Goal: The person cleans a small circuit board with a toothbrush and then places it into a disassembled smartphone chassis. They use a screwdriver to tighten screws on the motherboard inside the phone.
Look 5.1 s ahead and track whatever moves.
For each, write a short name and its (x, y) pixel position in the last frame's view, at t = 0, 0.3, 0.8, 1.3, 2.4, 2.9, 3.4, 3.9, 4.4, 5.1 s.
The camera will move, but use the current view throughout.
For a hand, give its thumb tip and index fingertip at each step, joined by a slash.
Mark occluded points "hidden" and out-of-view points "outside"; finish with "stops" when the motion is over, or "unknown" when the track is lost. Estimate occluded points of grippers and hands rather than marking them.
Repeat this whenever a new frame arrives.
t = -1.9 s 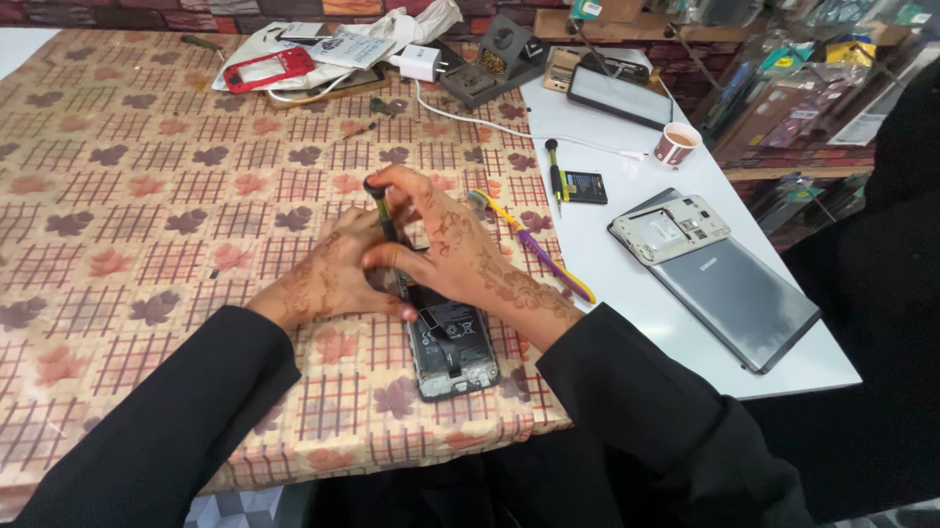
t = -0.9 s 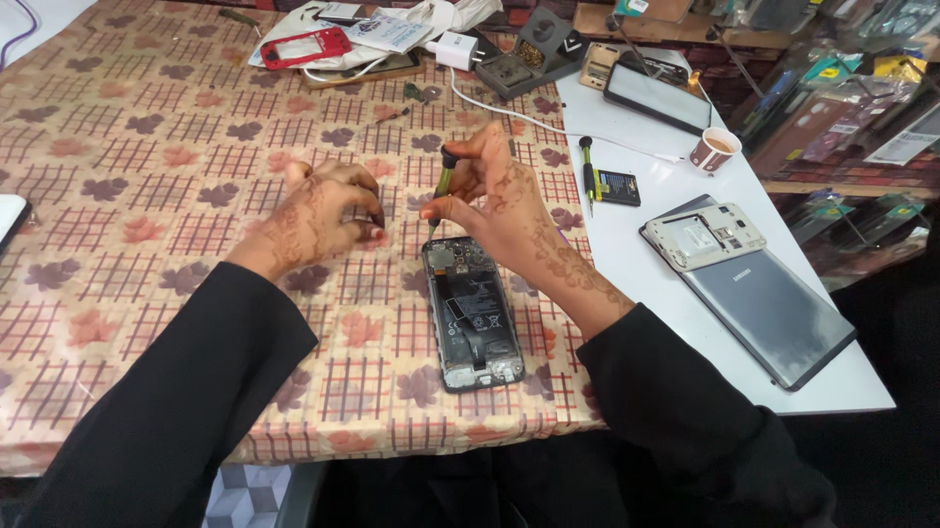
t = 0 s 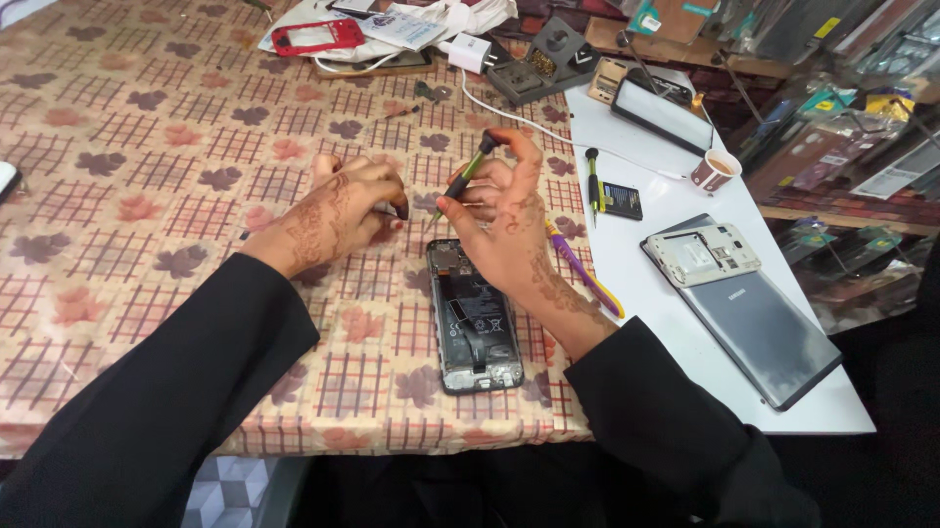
black and green precision screwdriver: (464, 177) (460, 181) (450, 182) (469, 184) (483, 212) stops
right hand: (445, 201)/(497, 130) (442, 203)/(496, 136) (434, 206)/(480, 139) (450, 204)/(506, 138) (472, 224)/(524, 160) (471, 223)/(522, 162) stops

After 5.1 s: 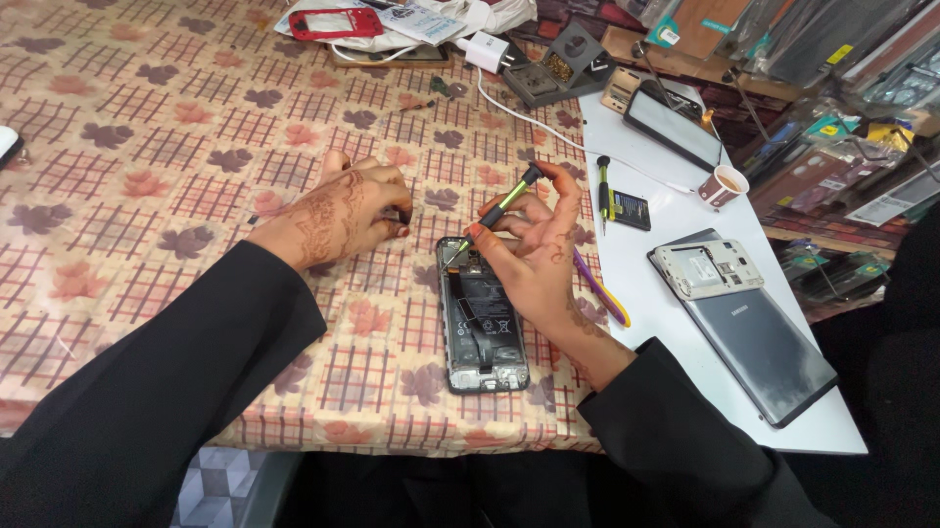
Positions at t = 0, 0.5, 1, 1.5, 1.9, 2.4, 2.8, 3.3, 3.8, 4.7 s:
black and green precision screwdriver: (495, 213) (497, 213) (495, 214) (481, 220) (471, 224) (475, 234) (474, 230) (465, 234) (468, 225) (464, 217)
left hand: (397, 237)/(402, 224) (396, 237)/(402, 222) (396, 238)/(403, 223) (392, 235)/(405, 222) (397, 236)/(402, 224) (402, 237)/(404, 222) (401, 255)/(440, 256) (401, 255)/(437, 261) (412, 241)/(436, 235) (415, 240)/(428, 223)
right hand: (479, 230)/(535, 164) (482, 230)/(540, 163) (479, 232)/(536, 164) (469, 243)/(520, 171) (468, 249)/(494, 188) (454, 251)/(504, 194) (453, 253)/(500, 191) (446, 275)/(491, 195) (458, 249)/(497, 193) (446, 240)/(480, 176)

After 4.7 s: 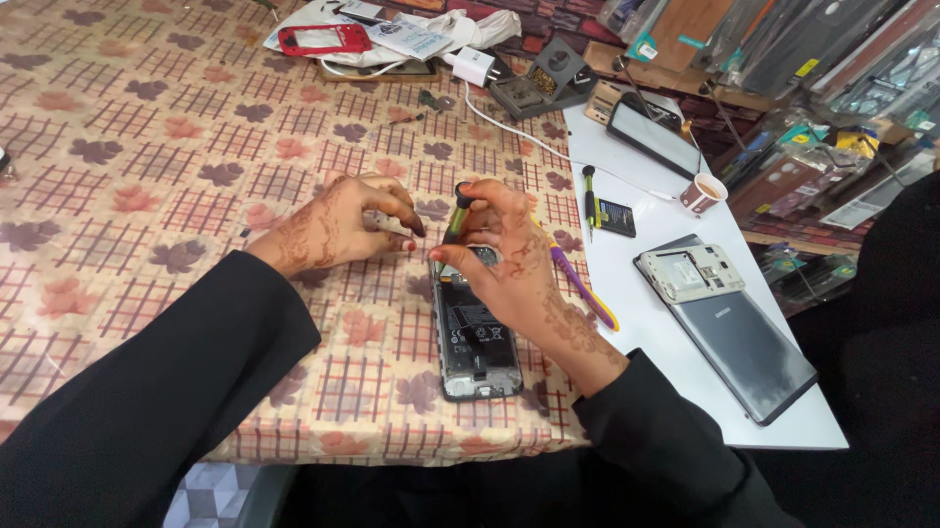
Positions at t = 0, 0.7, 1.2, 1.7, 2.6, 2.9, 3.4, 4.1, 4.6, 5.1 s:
black and green precision screwdriver: (454, 229) (452, 239) (453, 239) (450, 231) (460, 242) (464, 241) (474, 235) (462, 233) stops
left hand: (406, 252)/(418, 235) (407, 255)/(416, 234) (406, 255)/(415, 236) (397, 258)/(412, 236) (397, 260)/(410, 239) (399, 258)/(411, 239) (402, 259)/(407, 239) (426, 270)/(426, 232) stops
right hand: (436, 252)/(469, 190) (433, 261)/(463, 201) (449, 262)/(464, 203) (451, 247)/(458, 192) (453, 258)/(493, 214) (463, 247)/(496, 217) (463, 252)/(510, 215) (459, 239)/(497, 205) (451, 254)/(494, 210) (457, 246)/(497, 207)

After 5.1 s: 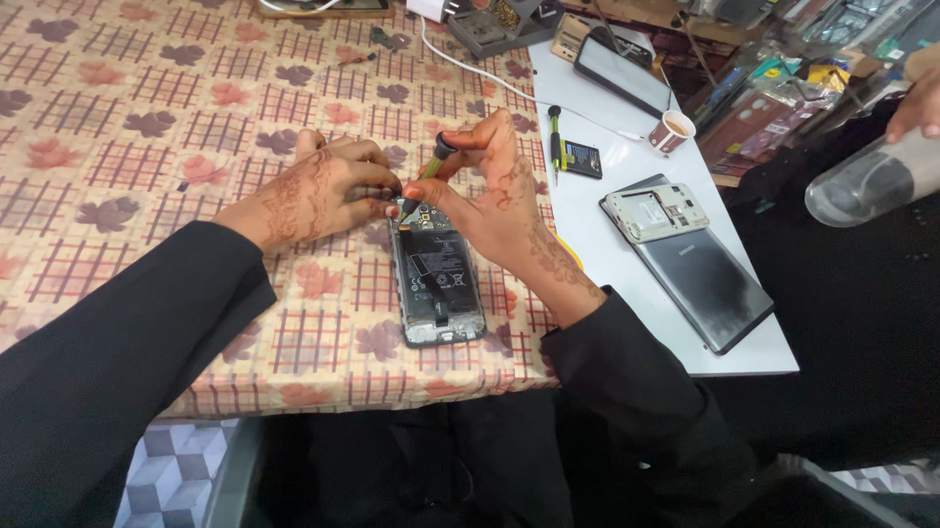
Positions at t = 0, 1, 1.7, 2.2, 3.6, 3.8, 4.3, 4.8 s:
black and green precision screwdriver: (426, 176) (430, 184) (425, 177) (421, 174) (424, 166) (424, 167) (417, 182) (430, 157)
left hand: (385, 215)/(392, 194) (387, 218)/(394, 192) (349, 162)/(359, 146) (314, 170)/(326, 155) (347, 184)/(349, 162) (352, 182)/(348, 160) (349, 184)/(343, 162) (357, 188)/(360, 179)
right hand: (418, 191)/(457, 147) (419, 188)/(463, 154) (419, 180)/(451, 148) (415, 179)/(447, 139) (414, 176)/(447, 117) (415, 177)/(451, 116) (399, 207)/(439, 146) (432, 160)/(476, 115)

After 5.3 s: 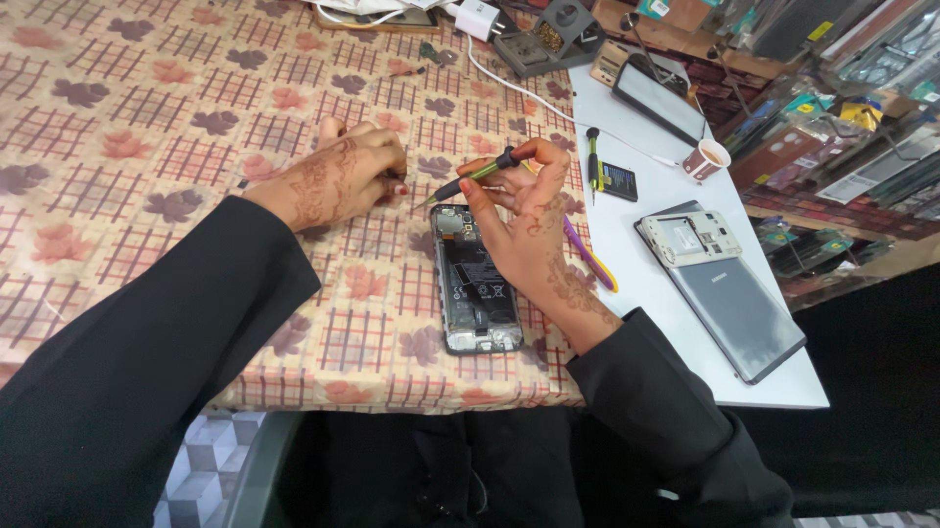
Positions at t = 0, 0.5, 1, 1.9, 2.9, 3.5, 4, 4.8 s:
black and green precision screwdriver: (470, 179) (470, 176) (512, 162) (550, 175) (551, 173) (553, 174) (529, 175) (523, 170)
left hand: (397, 196)/(397, 180) (394, 198)/(399, 183) (439, 271)/(438, 176) (455, 278)/(467, 217) (453, 246)/(467, 218) (447, 248)/(471, 217) (464, 244)/(481, 212) (474, 244)/(481, 218)
right hand: (471, 188)/(512, 158) (471, 184)/(511, 156) (516, 163)/(568, 137) (554, 177)/(604, 148) (553, 178)/(597, 149) (554, 177)/(600, 146) (531, 180)/(560, 148) (524, 168)/(556, 136)

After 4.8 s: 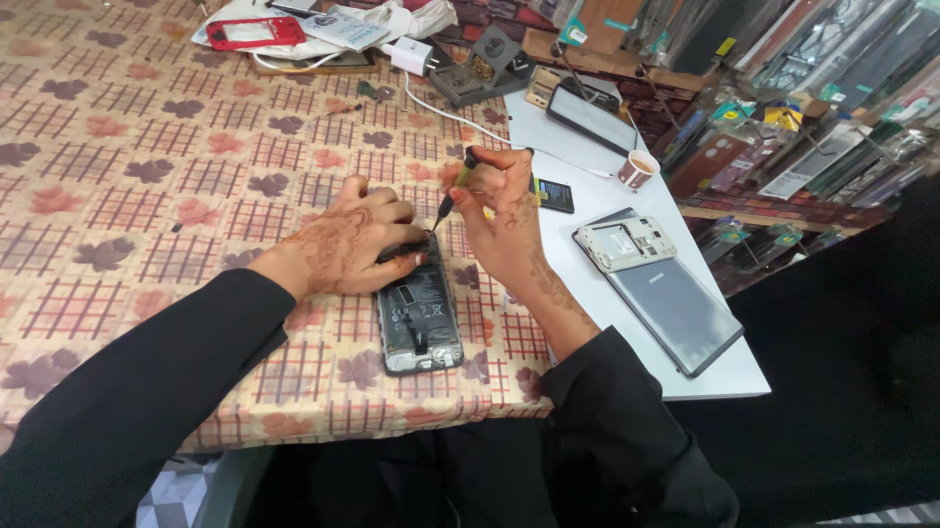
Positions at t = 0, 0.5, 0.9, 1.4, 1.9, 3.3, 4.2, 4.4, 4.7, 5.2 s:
black and green precision screwdriver: (452, 192) (452, 191) (459, 190) (461, 193) (460, 192) (452, 199) (443, 195) (432, 197) stops
right hand: (453, 189)/(479, 158) (454, 196)/(476, 155) (461, 191)/(486, 155) (458, 192)/(488, 162) (456, 194)/(488, 157) (451, 207)/(478, 168) (431, 217)/(465, 160) (427, 216)/(434, 160) stops

